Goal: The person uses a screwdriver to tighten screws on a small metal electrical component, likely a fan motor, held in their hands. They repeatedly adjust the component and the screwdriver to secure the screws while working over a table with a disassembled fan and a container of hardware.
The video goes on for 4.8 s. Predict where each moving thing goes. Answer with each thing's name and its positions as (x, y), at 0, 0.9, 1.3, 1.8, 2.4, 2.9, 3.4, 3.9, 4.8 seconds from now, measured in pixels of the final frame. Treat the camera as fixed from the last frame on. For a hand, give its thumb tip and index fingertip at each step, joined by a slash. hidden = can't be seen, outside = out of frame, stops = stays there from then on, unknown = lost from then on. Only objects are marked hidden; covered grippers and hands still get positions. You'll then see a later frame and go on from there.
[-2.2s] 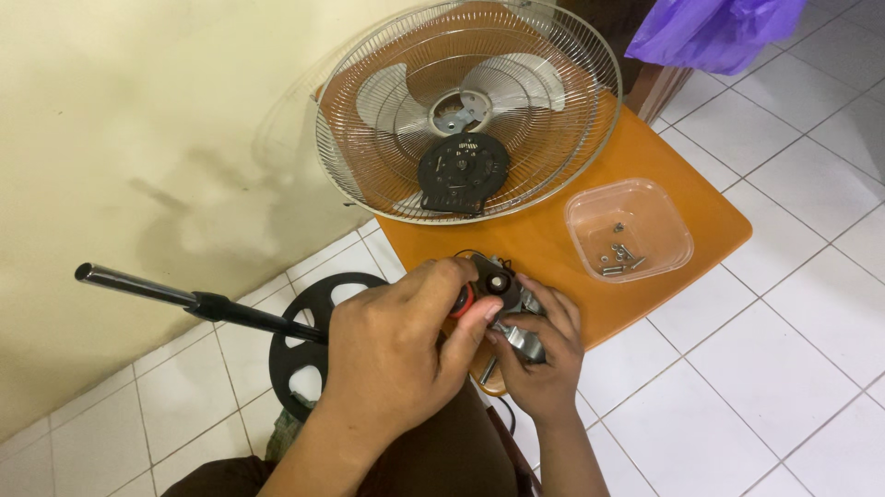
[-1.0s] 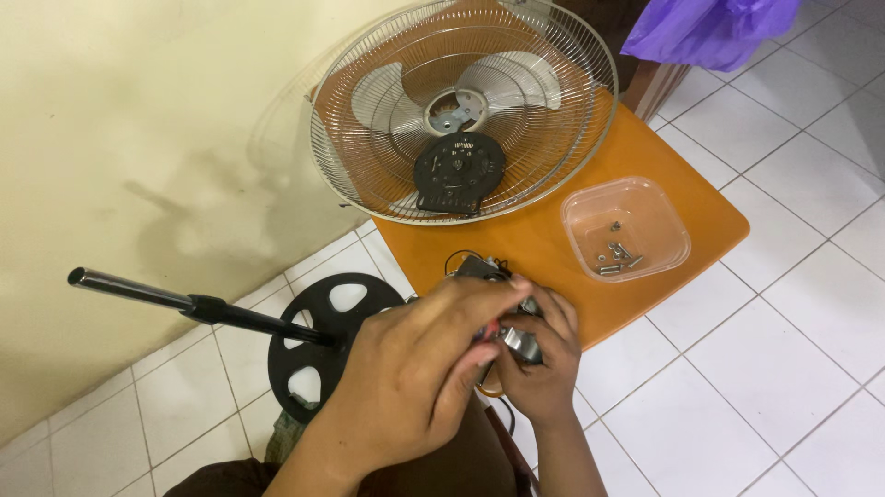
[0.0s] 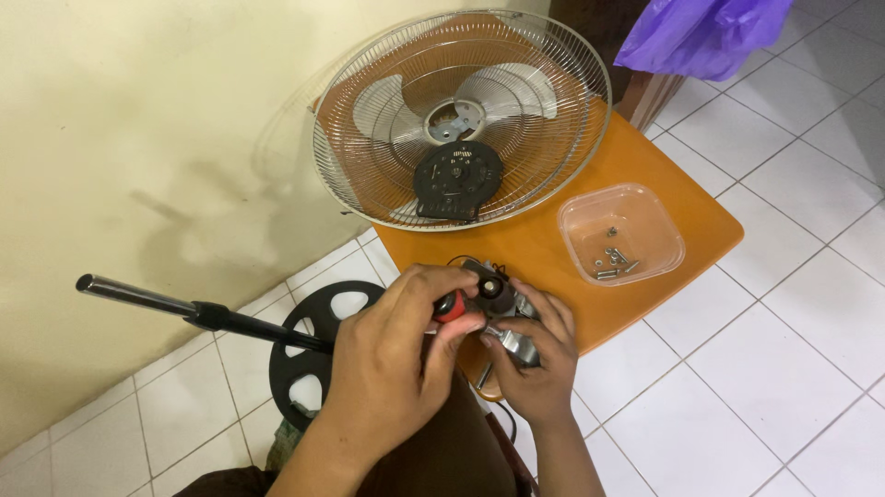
red and black screwdriver: (449, 306) (473, 318) (457, 301) (470, 306) (467, 301) (461, 309) (474, 311) (471, 314) (435, 325)
left hand: (477, 316)/(464, 276) (501, 334)/(470, 290) (458, 301)/(439, 231) (470, 319)/(475, 261) (474, 312)/(469, 250) (498, 314)/(464, 272) (502, 323)/(472, 277) (460, 321)/(468, 263) (484, 305)/(446, 292)

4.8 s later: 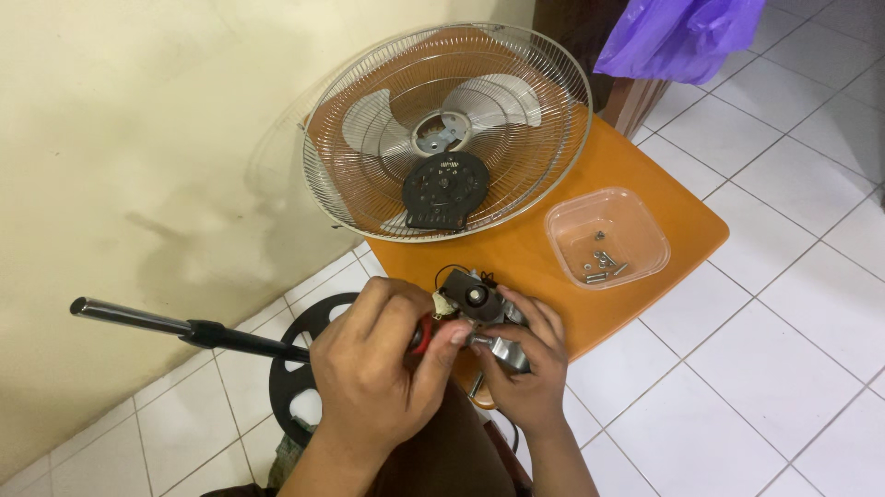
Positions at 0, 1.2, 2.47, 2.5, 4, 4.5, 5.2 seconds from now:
red and black screwdriver: (422, 335) (440, 321) (429, 317) (429, 316) (390, 333) (372, 336) (375, 335)
left hand: (470, 314)/(432, 302) (426, 321)/(430, 272) (436, 320)/(418, 267) (436, 319)/(419, 265) (425, 342)/(377, 313) (401, 339)/(357, 317) (402, 340)/(361, 317)

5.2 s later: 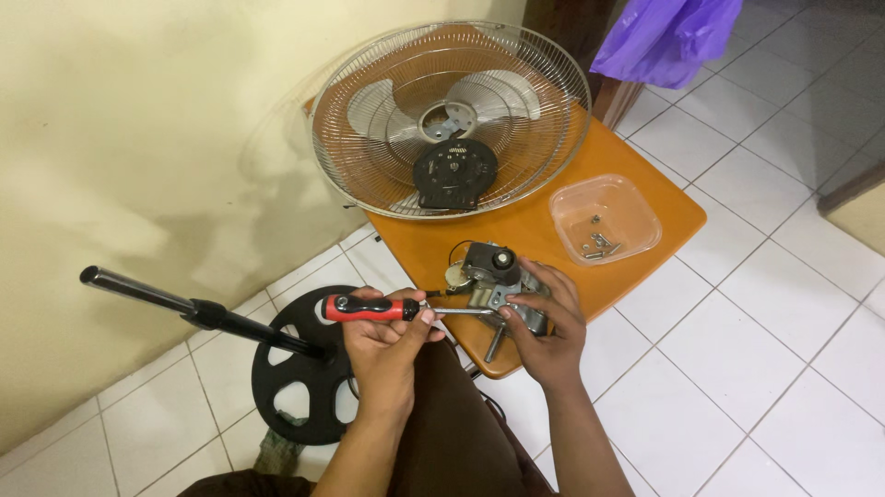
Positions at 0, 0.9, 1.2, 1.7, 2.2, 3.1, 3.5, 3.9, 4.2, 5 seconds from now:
red and black screwdriver: (398, 309) (416, 303) (424, 302) (456, 299) (495, 296) (507, 303) (507, 301) (513, 303) stops
clear plastic hardware container: (604, 220) (604, 220) (604, 220) (604, 220) (604, 220) (604, 220) (605, 228) (605, 248) stops
small metal screw: hidden hidden (550, 303) (597, 293) (629, 280) hidden hidden hidden hidden hidden
left hand: (424, 313)/(384, 292) (446, 308)/(410, 287) (455, 310)/(415, 285) (490, 308)/(443, 279) (533, 303)/(484, 275) (549, 304)/(492, 283) (545, 302)/(491, 284) (551, 305)/(498, 285) (562, 305)/(511, 281) (554, 303)/(505, 284)
right hand: (500, 310)/(510, 298) (517, 309)/(526, 300) (535, 305)/(544, 294) (588, 298)/(595, 282) (621, 287)/(628, 268) (599, 271)/(600, 256) (595, 279)/(596, 268) (601, 305)/(596, 290) (598, 284)/(595, 270) (571, 256)/(569, 249)

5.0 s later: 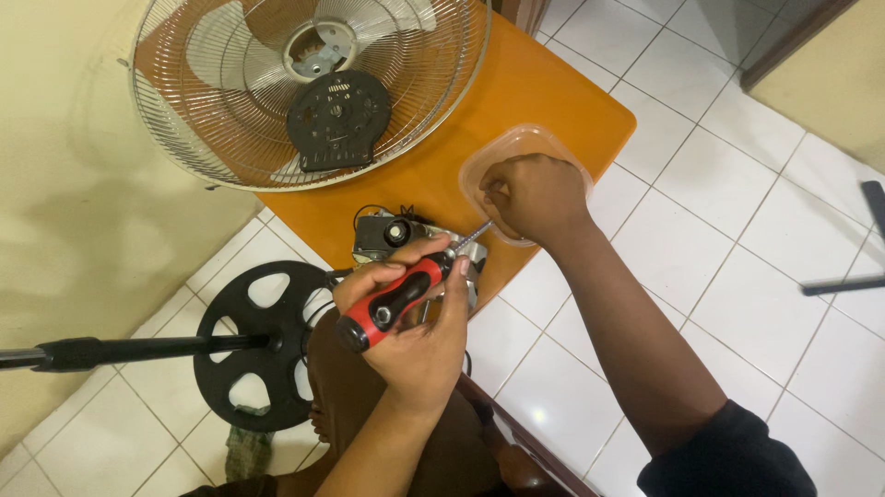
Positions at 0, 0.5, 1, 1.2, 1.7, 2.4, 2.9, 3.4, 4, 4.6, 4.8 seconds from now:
red and black screwdriver: (419, 280) (395, 288) (263, 359) (213, 395) (254, 378) (279, 355) (317, 309) (327, 293) (348, 272) (336, 264) (334, 260)
left hand: (465, 271)/(397, 265) (447, 272)/(374, 268) (327, 326)/(219, 346) (283, 356)/(167, 379) (311, 355)/(214, 365) (331, 340)/(247, 340) (364, 304)/(296, 285) (375, 289)/(315, 267) (395, 281)/(344, 251) (383, 268)/(271, 213) (375, 267)/(314, 206)
right hand: (492, 198)/(490, 189) (516, 182)/(517, 164) (420, 299)/(434, 270) (391, 306)/(430, 262) (408, 284)/(434, 255) (412, 280)/(421, 269) (417, 286)/(422, 270) (419, 279)/(426, 270) (420, 279)/(418, 266) stops

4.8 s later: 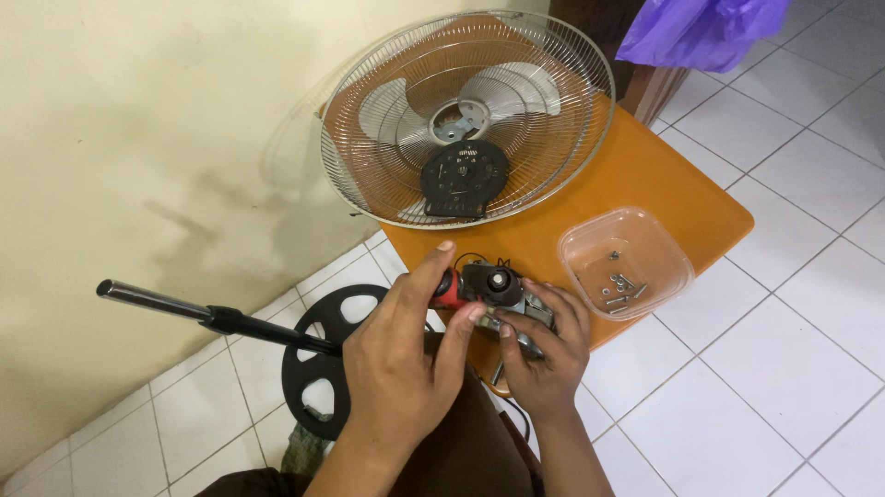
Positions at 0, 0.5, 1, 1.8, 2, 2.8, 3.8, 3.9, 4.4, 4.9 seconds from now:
red and black screwdriver: (445, 290) (449, 290) (480, 309) (461, 286) (461, 285) (462, 287) hidden hidden hidden hidden
metal fan motor: (509, 305) (511, 307) (513, 310) (511, 308) (511, 308) (512, 309) (531, 330) (532, 330) (526, 318) (546, 329)
left hand: (475, 303)/(442, 245) (463, 300)/(440, 254) (481, 306)/(467, 280) (478, 290)/(448, 278) (478, 286)/(447, 277) (482, 290)/(450, 271) (514, 310)/(505, 297) (514, 302)/(506, 289) (505, 264)/(485, 266) (520, 313)/(511, 295)
right hand: (504, 323)/(502, 309) (486, 326)/(501, 310) (490, 326)/(503, 314) (486, 324)/(500, 310) (485, 325)/(500, 308) (485, 325)/(503, 312) (501, 329)/(517, 314) stops

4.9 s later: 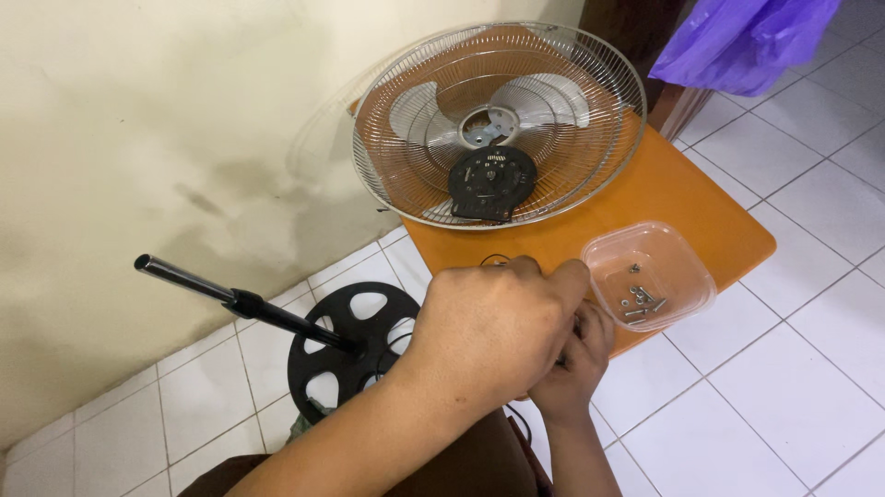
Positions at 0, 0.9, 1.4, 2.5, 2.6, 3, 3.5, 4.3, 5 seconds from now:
red and black screwdriver: hidden hidden hidden (522, 303) (521, 302) (507, 286) (527, 308) hidden hidden
metal fan motor: (570, 335) (558, 340) (562, 326) (546, 320) (545, 320) (541, 315) (546, 322) (550, 321) (542, 316)
left hand: (559, 314)/(552, 295) (524, 327)/(525, 318) (520, 324)/(517, 309) (528, 315)/(537, 277) (534, 318)/(540, 288) (524, 296)/(508, 250) (526, 314)/(545, 264) (538, 314)/(528, 281) (529, 303)/(503, 283)

